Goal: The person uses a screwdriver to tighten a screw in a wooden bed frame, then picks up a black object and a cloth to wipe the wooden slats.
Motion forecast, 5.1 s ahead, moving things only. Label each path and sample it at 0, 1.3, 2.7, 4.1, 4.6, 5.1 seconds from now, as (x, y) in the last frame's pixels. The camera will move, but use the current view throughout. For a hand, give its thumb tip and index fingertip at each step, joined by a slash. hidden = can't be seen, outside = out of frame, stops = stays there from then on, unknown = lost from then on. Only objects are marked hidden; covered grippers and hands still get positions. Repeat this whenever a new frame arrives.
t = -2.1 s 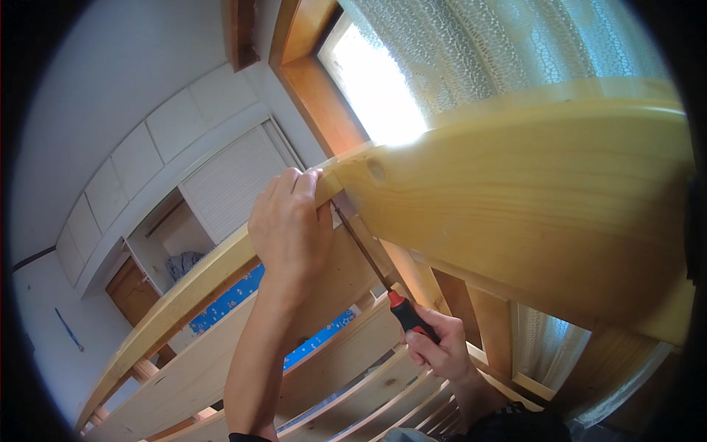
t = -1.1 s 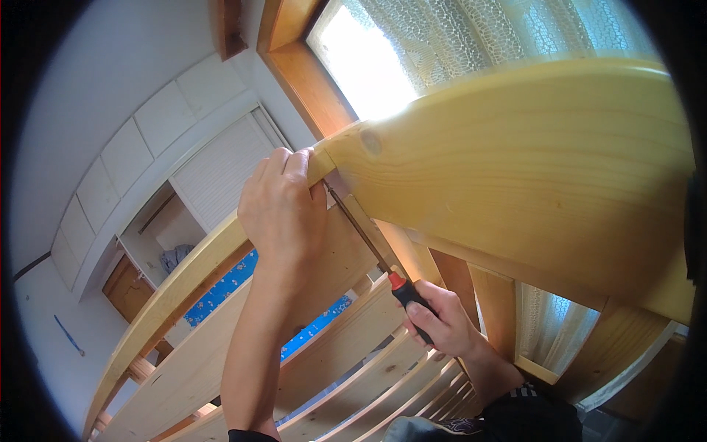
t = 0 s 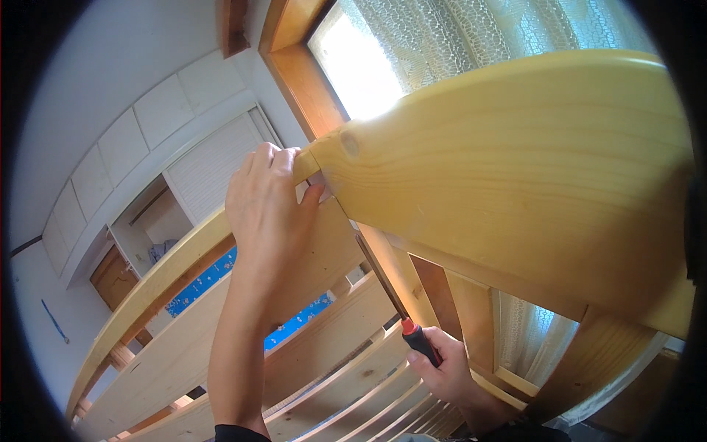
red and black screwdriver: (409, 327) (403, 305) (444, 408) outside outside hidden
left hand: (312, 186)/(295, 153) (295, 199)/(286, 182) (420, 423)/(427, 419) outside outside unknown
right hand: (411, 354)/(413, 339) (405, 338)/(401, 309) (451, 428)/(446, 422) outside outside unknown

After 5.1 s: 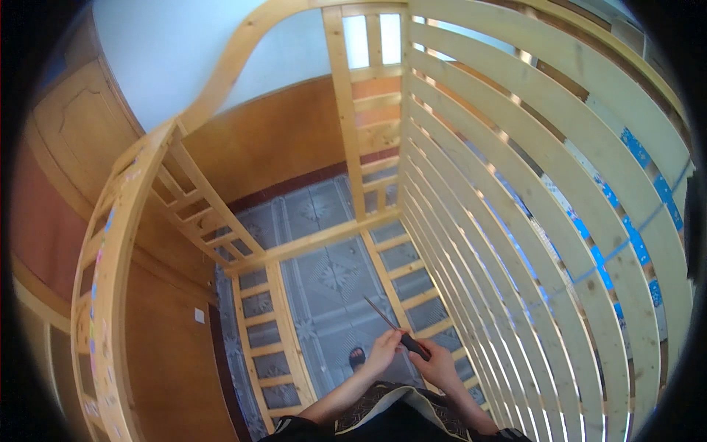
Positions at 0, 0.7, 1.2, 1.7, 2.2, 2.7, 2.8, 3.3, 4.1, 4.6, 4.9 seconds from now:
red and black screwdriver: (403, 336) (286, 214) (285, 189) (304, 163) (341, 113) (409, 84) (422, 84) (477, 79) (537, 94) (556, 120) (579, 116)
left hand: (396, 332)/(407, 334) (286, 209)/(288, 219) (284, 195)/(285, 198) (306, 168)/(304, 169) (345, 115)/(342, 118) (415, 90)/(418, 93) (430, 91)/(432, 94) (481, 85)/(483, 89) (480, 118)/(481, 118) (527, 118)/(528, 119) (528, 119)/(528, 118)
right hand: (409, 356)/(414, 342) (292, 234)/(285, 242) (283, 205)/(290, 204) (297, 176)/(303, 179) (332, 122)/(334, 126) (399, 91)/(397, 93) (413, 89)/(411, 92) (470, 85)/(468, 88) (534, 99)/(528, 99) (548, 118)/(545, 120) (571, 116)/(573, 122)

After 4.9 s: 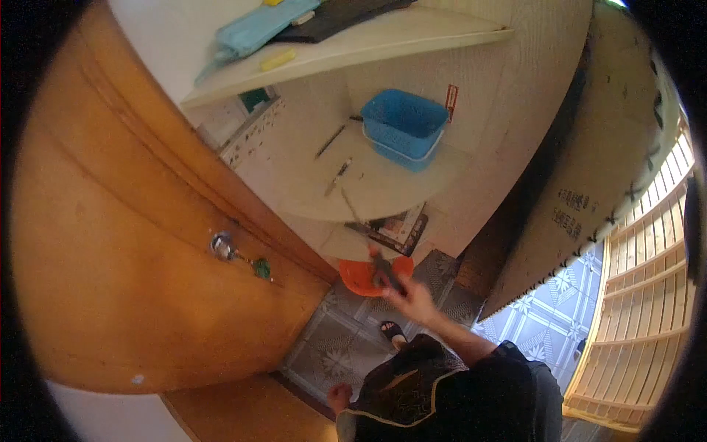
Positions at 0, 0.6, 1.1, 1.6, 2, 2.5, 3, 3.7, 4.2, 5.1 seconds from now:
red and black screwdriver: (377, 256) (421, 128) (428, 125) (428, 125) (428, 125) (428, 125) (428, 125) (428, 125) hidden hidden
black fabric glove: (376, 223) (376, 223) (376, 223) (376, 223) (376, 223) (376, 223) (401, 211) (397, 364) (520, 437) hidden
left hand: (340, 384)/(341, 385) (325, 316)/(327, 315) (316, 334)/(318, 332) (314, 336)/(318, 342) (325, 347)/(329, 351) (327, 365)/(329, 365) (354, 363)/(354, 363) (389, 364)/(393, 357) (520, 419)/(516, 423) unknown
right hand: (390, 292)/(396, 279) (430, 134)/(440, 134) (455, 143)/(468, 141) (426, 288)/(431, 289) (402, 309)/(407, 310) (385, 281)/(387, 273) (381, 222)/(389, 215) (402, 363)/(400, 361) (505, 441)/(516, 436) unknown

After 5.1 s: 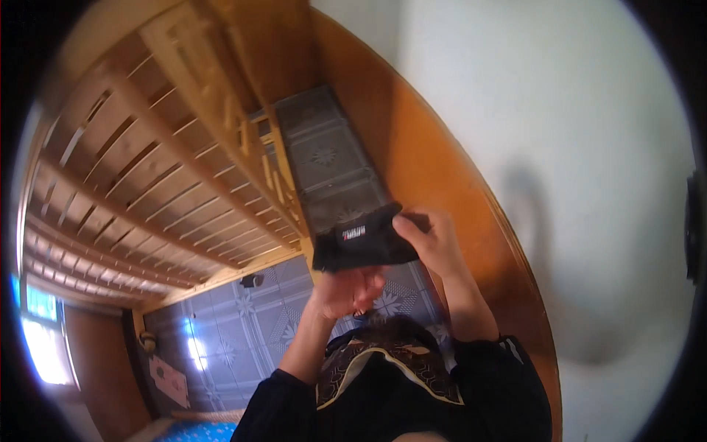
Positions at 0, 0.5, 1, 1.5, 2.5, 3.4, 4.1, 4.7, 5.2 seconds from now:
black fabric glove: (367, 240) (356, 103) (303, 92) (287, 86) (292, 185) (395, 424) (333, 428) (395, 200) (356, 131)
left hand: (345, 254)/(381, 268) (327, 121)/(339, 121) (293, 100)/(300, 104) (284, 100)/(292, 102) (299, 203)/(288, 205) (404, 410)/(396, 412) (327, 438)/(325, 433) (353, 231)/(356, 231) (321, 173)/(324, 170)
right hand: (393, 230)/(394, 226) (381, 102)/(380, 108) (329, 94)/(331, 85) (292, 99)/(294, 94) (297, 187)/(287, 191) (377, 403)/(373, 418) (357, 402)/(343, 410) (398, 206)/(388, 197) (363, 143)/(359, 137)

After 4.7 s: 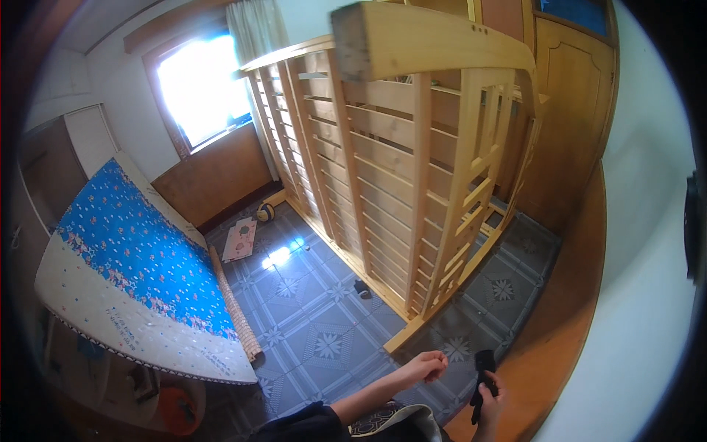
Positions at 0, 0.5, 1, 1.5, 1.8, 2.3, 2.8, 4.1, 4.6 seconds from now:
black fabric glove: (484, 382) (528, 316) (572, 285) (556, 215) (523, 197) (476, 184) (452, 167) (352, 111) (305, 90)
left hand: (441, 362)/(442, 364) (483, 303)/(486, 305) (543, 235)/(546, 237) (521, 224)/(524, 225) (495, 209)/(494, 207) (478, 205)/(476, 206) (458, 192)/(456, 194) (297, 97)/(295, 95) (259, 67)/(256, 64)
right hand: (481, 386)/(487, 373) (527, 320)/(531, 312) (572, 284)/(575, 280) (556, 214)/(555, 212) (525, 200)/(521, 197) (483, 185)/(477, 183) (459, 165)/(454, 167) (356, 111)/(352, 111) (309, 90)/(305, 89)

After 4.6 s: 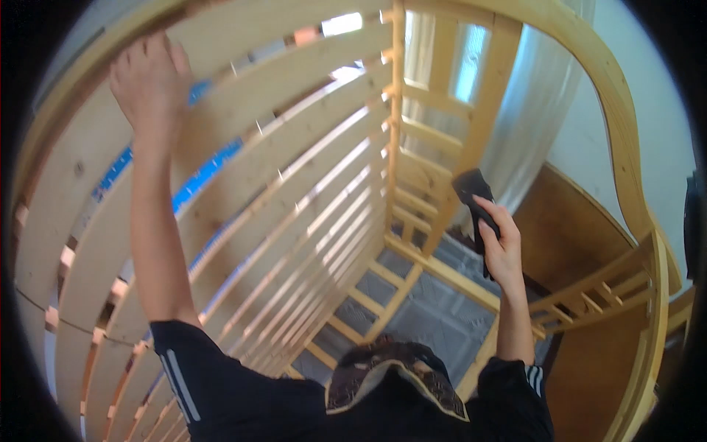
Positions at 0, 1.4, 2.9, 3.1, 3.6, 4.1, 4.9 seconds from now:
black fabric glove: (478, 208) (251, 6) (288, 9) (378, 1) (303, 60) (365, 157) (417, 257)
left hand: (172, 40)/(160, 30) (174, 47)/(167, 47) (165, 46)/(156, 52) (169, 44)/(159, 51) (234, 76)/(218, 54) (259, 164)/(263, 173) (366, 260)/(359, 247)
right hand: (486, 224)/(481, 201) (254, 4)/(264, 5) outside outside (310, 44)/(283, 46) (370, 139)/(353, 143) (409, 240)/(402, 249)

